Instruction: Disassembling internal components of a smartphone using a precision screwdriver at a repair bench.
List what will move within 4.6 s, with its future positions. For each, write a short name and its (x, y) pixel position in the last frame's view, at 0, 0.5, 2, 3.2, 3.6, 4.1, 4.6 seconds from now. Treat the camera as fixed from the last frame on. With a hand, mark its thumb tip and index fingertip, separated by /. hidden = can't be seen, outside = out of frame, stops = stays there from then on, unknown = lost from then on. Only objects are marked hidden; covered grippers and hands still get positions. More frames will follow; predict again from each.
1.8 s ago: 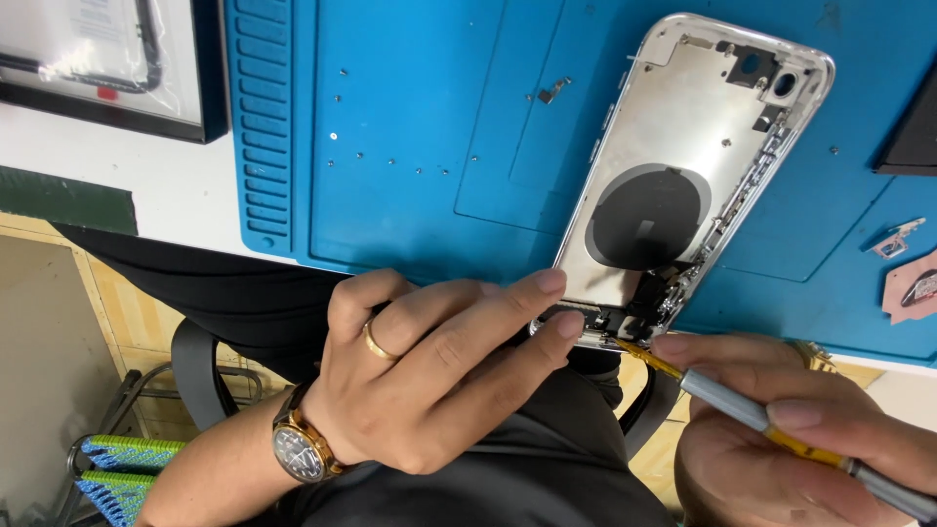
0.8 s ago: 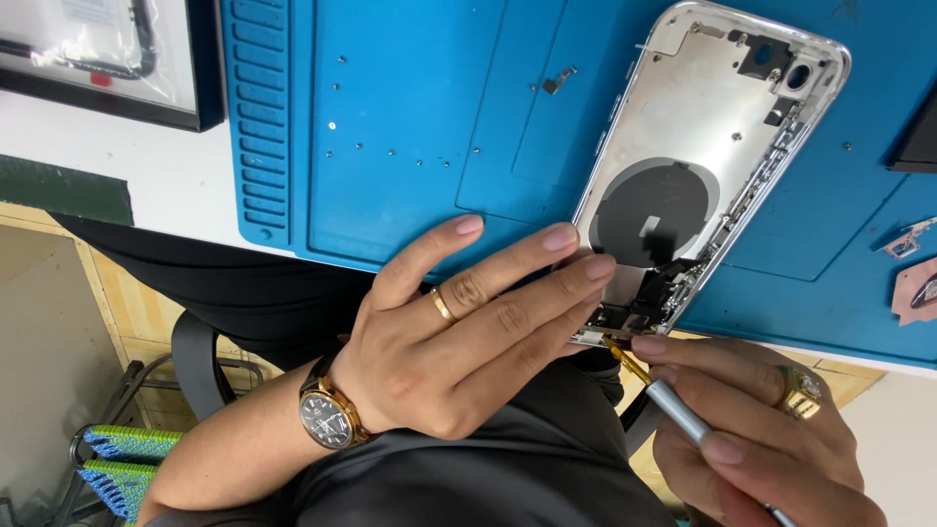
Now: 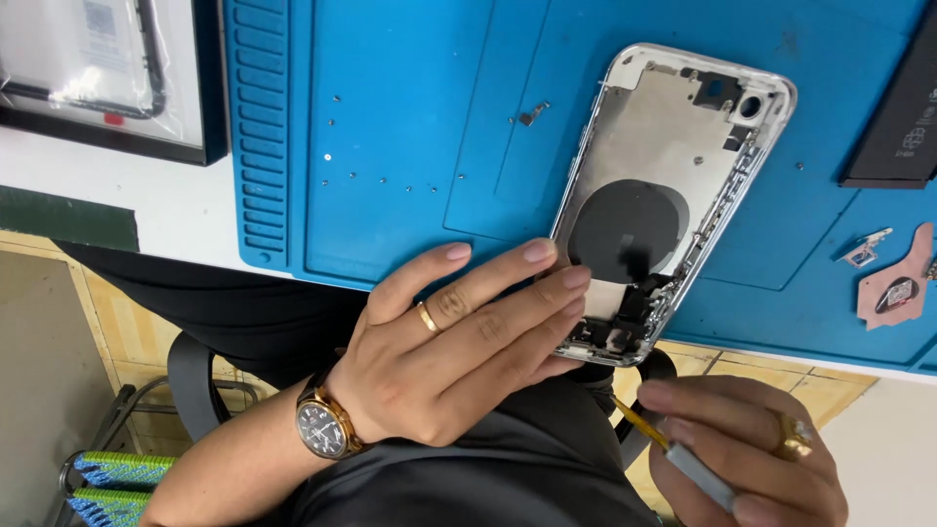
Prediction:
silver screwdriver with gold tip: (706, 480) (705, 504) (664, 476) outside outside outside outside
open white smartphone housing: (665, 205) (661, 198) (635, 234) stops
left hand: (577, 349)/(584, 307) (541, 357)/(551, 364) (538, 354)/(579, 347) (543, 335)/(558, 339) (438, 286)/(451, 263) (457, 294)/(473, 271) (479, 310)/(502, 294)
right hand: (648, 451)/(674, 405) (661, 408)/(663, 426) (625, 369)/(629, 352) outside outside outside outside

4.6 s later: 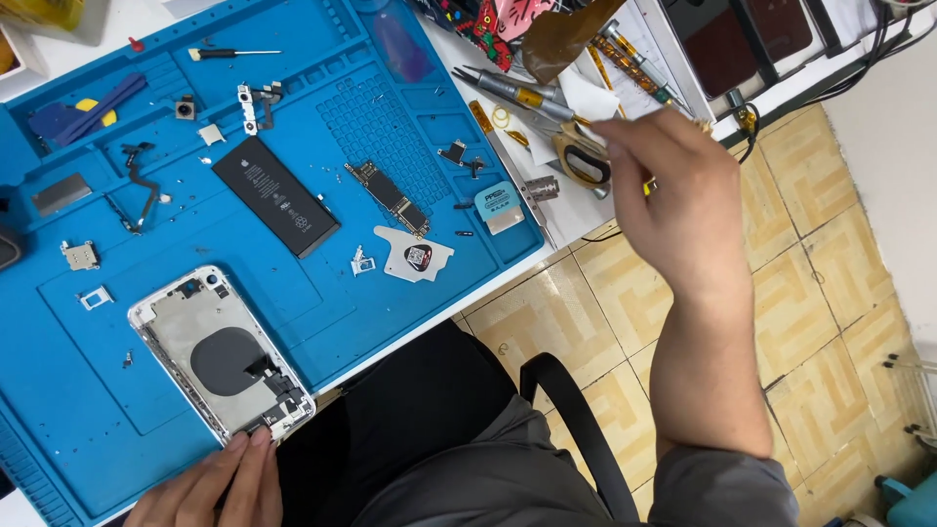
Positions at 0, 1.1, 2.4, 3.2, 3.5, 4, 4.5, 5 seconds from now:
grey screwdriver with yellow plus-marked band: hidden hidden (564, 211) outside outside (252, 480) (278, 479) (262, 514)
left hand: (282, 455)/(263, 435) (276, 448)/(263, 442) (237, 453)/(225, 450) (222, 478)/(210, 458) (211, 501)/(196, 474) outside outside outside
right hand: (619, 142)/(589, 128) (655, 59)/(597, 21) (582, 179)/(583, 192) outside outside/(25, 375) (206, 512)/(284, 436) (242, 510)/(304, 434) outside/(284, 456)

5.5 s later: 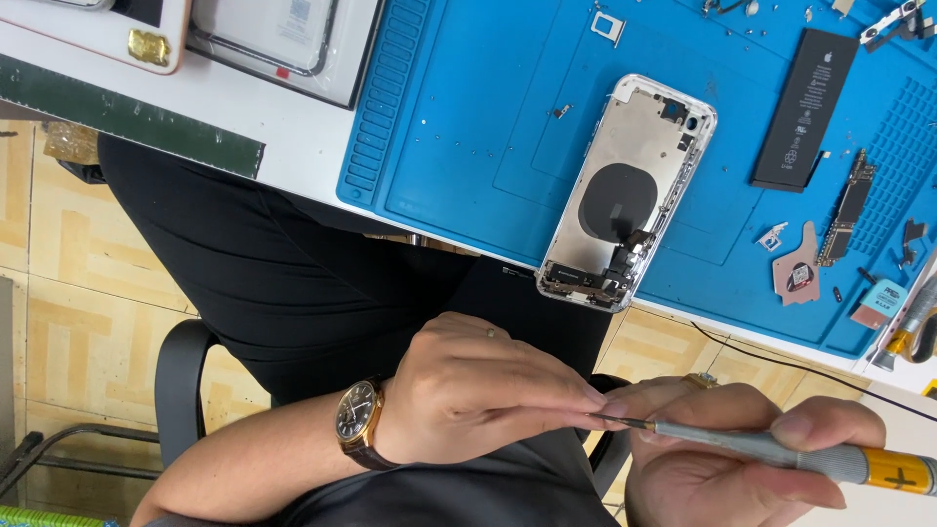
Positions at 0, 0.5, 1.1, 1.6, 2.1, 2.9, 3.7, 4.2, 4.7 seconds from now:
grey screwdriver with yellow plus-marked band: (769, 448) (876, 414) (815, 338) (683, 355) (657, 360) (660, 360) (650, 319) (662, 316) (633, 315)
left hand: (589, 427)/(599, 397) (593, 370)/(601, 310) (576, 322)/(598, 290) (571, 338)/(584, 293) (563, 335)/(574, 287) (562, 330)/(571, 287) (559, 335)/(569, 298) stops
right hand: (818, 476)/(783, 407) outside/(808, 384) (822, 364)/(827, 319) (625, 362)/(655, 323) (598, 367)/(643, 330) (602, 377)/(632, 331) (642, 379)/(664, 325) (641, 375)/(687, 339) (637, 355)/(655, 312)

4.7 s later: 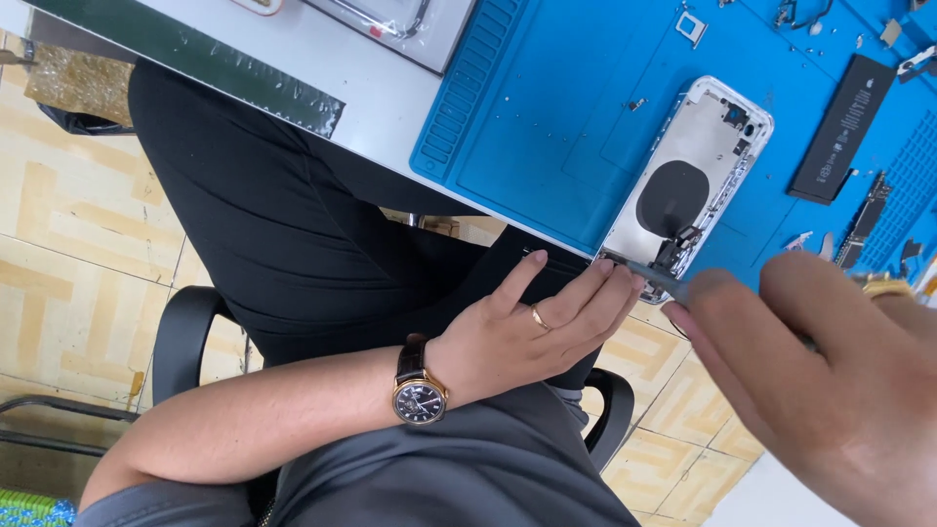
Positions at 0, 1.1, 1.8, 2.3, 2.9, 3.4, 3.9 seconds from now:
grey screwdriver with yellow plus-marked band: (691, 296) (726, 305) outside outside (830, 218) (867, 399) (855, 421)
left hand: (611, 319)/(636, 277) (617, 316)/(640, 274) (614, 324)/(648, 274) (617, 326)/(651, 276) (625, 325)/(655, 275) (680, 363)/(677, 314) (660, 349)/(671, 348)
right hand: (690, 334)/(717, 293) (683, 335)/(714, 293) (688, 8)/outside (691, 3)/outside (882, 257)/(851, 191) (923, 433)/(892, 371) (918, 450)/(889, 387)

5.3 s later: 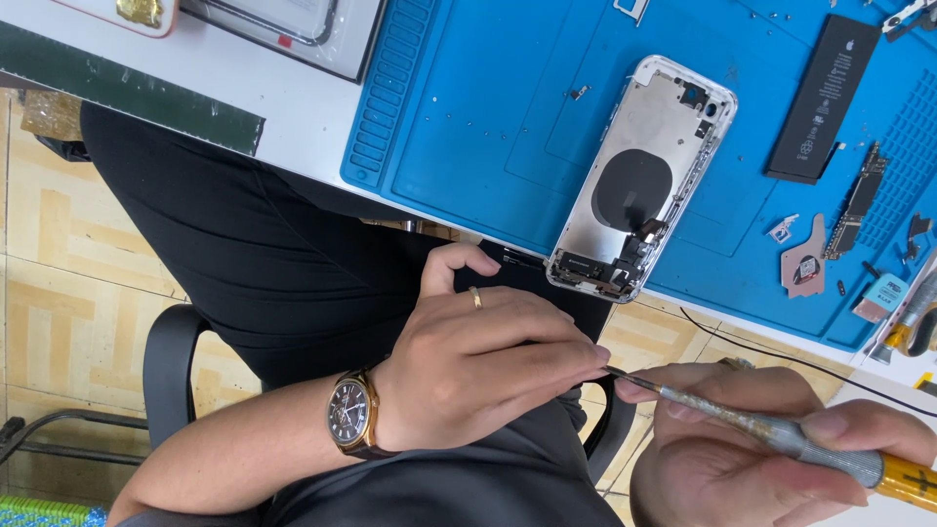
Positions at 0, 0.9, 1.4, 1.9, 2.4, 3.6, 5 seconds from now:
grey screwdriver with yellow plus-marked band: (783, 436) (749, 320) (719, 312) (722, 318) (721, 319) (648, 301) (656, 308)
left hand: (592, 354)/(600, 359) (606, 346)/(624, 293) (603, 338)/(622, 289) (603, 333)/(620, 288) (604, 332)/(621, 287) (586, 340)/(609, 299) (587, 345)/(609, 298)
right hand: (842, 478)/(830, 407) (705, 326)/(753, 284) (679, 320)/(718, 276) (681, 326)/(726, 286) (677, 325)/(726, 288) (641, 377)/(686, 315) (627, 356)/(683, 327)

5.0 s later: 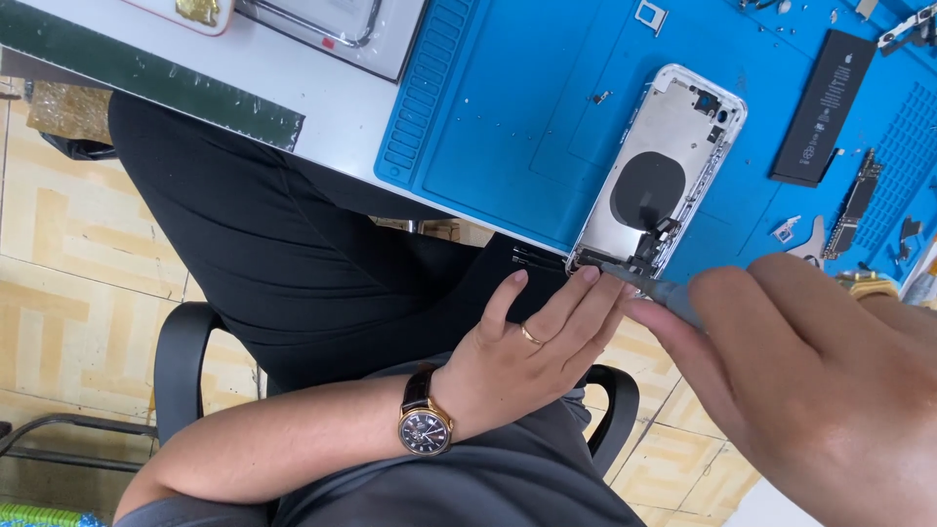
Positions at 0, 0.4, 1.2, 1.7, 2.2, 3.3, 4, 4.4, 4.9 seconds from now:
grey screwdriver with yellow plus-marked band: (674, 297) (779, 163) (826, 245) (759, 355) (725, 351) (870, 379) (733, 336) (718, 338) (659, 305)
left hand: (604, 336)/(626, 289) (604, 337)/(629, 285) (622, 333)/(635, 294) (622, 330)/(646, 297) (623, 327)/(648, 295) (624, 325)/(646, 293) (629, 326)/(641, 291) (623, 327)/(636, 295) (616, 333)/(629, 307)
right hand: (646, 343)/(699, 314) (707, 185)/(739, 131) (847, 283)/(834, 216) (726, 356)/(757, 357) (691, 360)/(718, 352) (865, 380)/(872, 352) (692, 331)/(725, 300) (663, 347)/(694, 301) (655, 381)/(690, 315)

